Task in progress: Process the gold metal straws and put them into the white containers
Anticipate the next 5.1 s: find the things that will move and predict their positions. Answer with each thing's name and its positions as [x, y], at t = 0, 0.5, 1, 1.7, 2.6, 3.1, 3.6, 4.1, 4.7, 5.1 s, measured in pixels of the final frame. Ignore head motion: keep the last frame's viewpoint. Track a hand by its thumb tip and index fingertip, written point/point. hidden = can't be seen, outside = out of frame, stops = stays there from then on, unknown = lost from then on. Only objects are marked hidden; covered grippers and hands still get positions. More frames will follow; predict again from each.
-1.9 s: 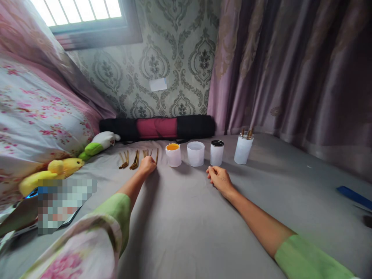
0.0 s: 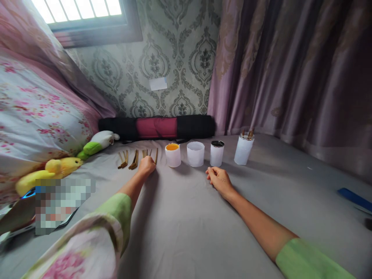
gold metal straw: [156, 156] [156, 156] [156, 156] [157, 155] [161, 158] [163, 161] [162, 158] [160, 151] [173, 143] [184, 145]
left hand: [153, 165]/[155, 164] [153, 164]/[155, 163] [153, 165]/[155, 164] [159, 161]/[158, 160] [164, 166]/[165, 161] [169, 169]/[169, 165] [170, 167]/[170, 165] [171, 166]/[171, 162] [177, 169]/[178, 164] [179, 171]/[181, 168]

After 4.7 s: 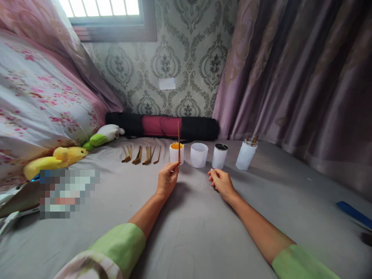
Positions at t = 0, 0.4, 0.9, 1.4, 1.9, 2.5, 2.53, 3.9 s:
gold metal straw: [179, 143] [189, 145] [201, 153] [207, 164] [205, 171] [206, 172] [206, 172] [213, 170]
left hand: [181, 167]/[182, 163] [183, 170]/[185, 167] [184, 173]/[188, 168] [186, 175]/[191, 171] [188, 176]/[191, 173] [189, 177]/[192, 175] [189, 177]/[193, 175] [192, 175]/[193, 175]

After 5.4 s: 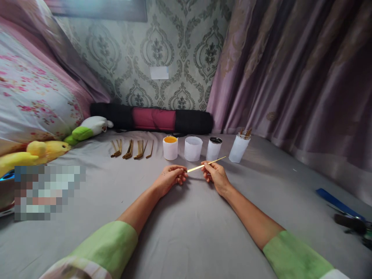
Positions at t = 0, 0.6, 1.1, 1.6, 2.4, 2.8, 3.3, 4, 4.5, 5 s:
gold metal straw: [205, 165] [204, 162] [204, 161] [203, 160] [202, 158] [212, 156] [236, 143] [264, 124] [276, 118] [274, 119]
left hand: [185, 171]/[187, 170] [185, 168]/[187, 169] [185, 166]/[187, 168] [183, 165]/[185, 167] [183, 166]/[185, 166] [179, 168]/[180, 167] [173, 168]/[176, 164] stops
right hand: [205, 163]/[202, 164] [219, 157]/[213, 160] [226, 156]/[219, 159] [223, 156]/[218, 159] [223, 154]/[218, 158] [235, 151]/[230, 155] [263, 138]/[258, 142] [297, 122]/[292, 124] [314, 119]/[308, 119] [310, 111]/[301, 115]

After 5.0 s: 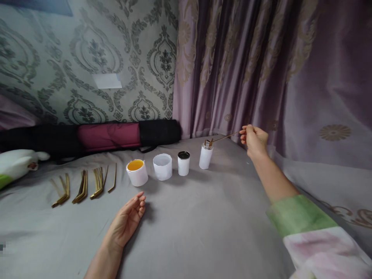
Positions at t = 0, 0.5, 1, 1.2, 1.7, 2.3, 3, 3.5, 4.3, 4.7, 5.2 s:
gold metal straw: [224, 138] [220, 139] [213, 140] [211, 141] [209, 144] [207, 144] [207, 143] [207, 143] hidden hidden hidden
left hand: [139, 200]/[142, 193] [139, 200]/[143, 193] [139, 200]/[142, 193] [139, 200]/[142, 193] [139, 200]/[142, 192] [138, 197]/[141, 192] [137, 197]/[141, 192] [137, 197]/[141, 192] [136, 196]/[139, 192] [136, 195]/[139, 192] [125, 191]/[124, 189]
right hand: [248, 125]/[243, 128] [235, 123]/[230, 127] [222, 127]/[219, 130] [219, 129]/[216, 132] [212, 136]/[211, 139] stops

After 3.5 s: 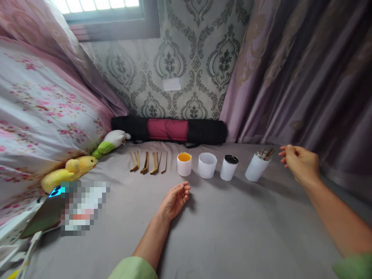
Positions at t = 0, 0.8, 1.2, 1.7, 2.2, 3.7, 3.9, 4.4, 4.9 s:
left hand: [184, 186]/[187, 183] [184, 185]/[186, 182] [184, 185]/[186, 182] [174, 178]/[174, 176] [165, 171]/[165, 169] [163, 170]/[165, 169] [163, 170]/[165, 169] [164, 172]/[166, 171] [163, 173]/[165, 172]

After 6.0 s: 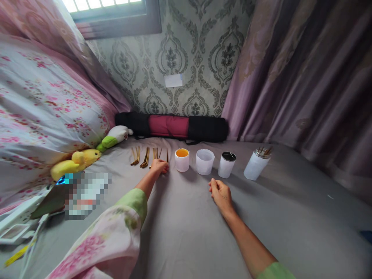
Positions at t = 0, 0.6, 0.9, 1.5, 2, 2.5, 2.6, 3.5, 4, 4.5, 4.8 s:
gold metal straw: [167, 157] [168, 158] [168, 160] [168, 165] [173, 152] [184, 157] [186, 158] [208, 177] [210, 179] stops
left hand: [169, 165]/[168, 164] [171, 165]/[171, 164] [172, 170]/[172, 166] [174, 174]/[175, 171] [179, 178]/[181, 172] [182, 182]/[185, 176] [182, 183]/[186, 177] [187, 190]/[194, 183] [188, 191]/[195, 186] [190, 192]/[195, 187] [192, 192]/[196, 187]
right hand: [212, 179]/[209, 185] [212, 179]/[209, 186] [212, 180]/[209, 186] [212, 180]/[209, 185] [212, 180]/[209, 186] [212, 180]/[208, 184] [212, 180]/[208, 184] [211, 181]/[207, 181] [205, 185]/[202, 181] [206, 183]/[202, 183] [207, 182]/[203, 183]

